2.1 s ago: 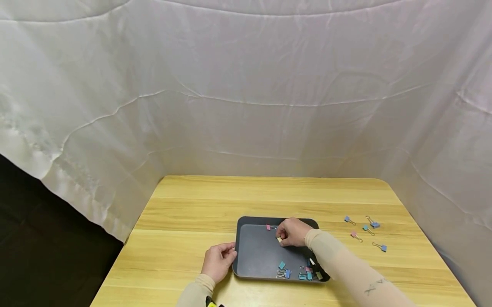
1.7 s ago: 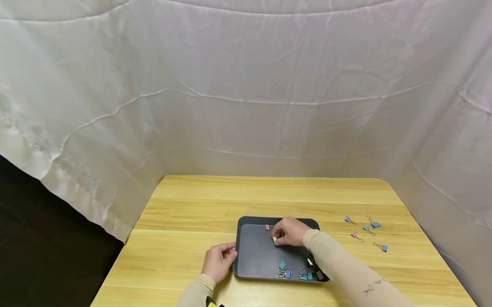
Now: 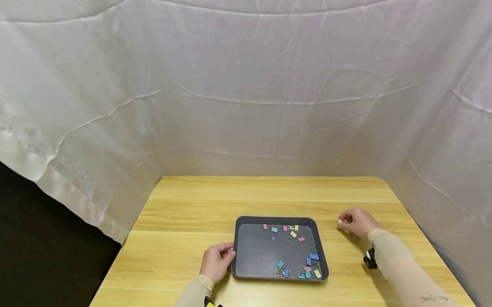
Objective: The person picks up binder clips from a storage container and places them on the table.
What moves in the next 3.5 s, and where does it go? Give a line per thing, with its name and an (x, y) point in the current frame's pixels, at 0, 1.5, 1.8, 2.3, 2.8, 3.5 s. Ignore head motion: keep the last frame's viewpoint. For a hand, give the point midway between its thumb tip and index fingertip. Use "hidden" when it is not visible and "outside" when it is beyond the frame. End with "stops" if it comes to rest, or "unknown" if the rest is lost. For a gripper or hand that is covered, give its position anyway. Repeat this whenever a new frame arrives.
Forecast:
right hand: (340, 224) (317, 212) (296, 217) (279, 230) (278, 231) unknown

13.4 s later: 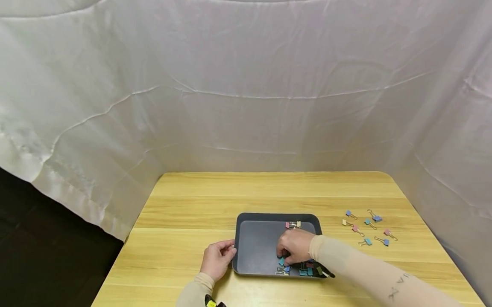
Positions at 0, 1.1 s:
teal binder clip: (281, 262) (272, 257)

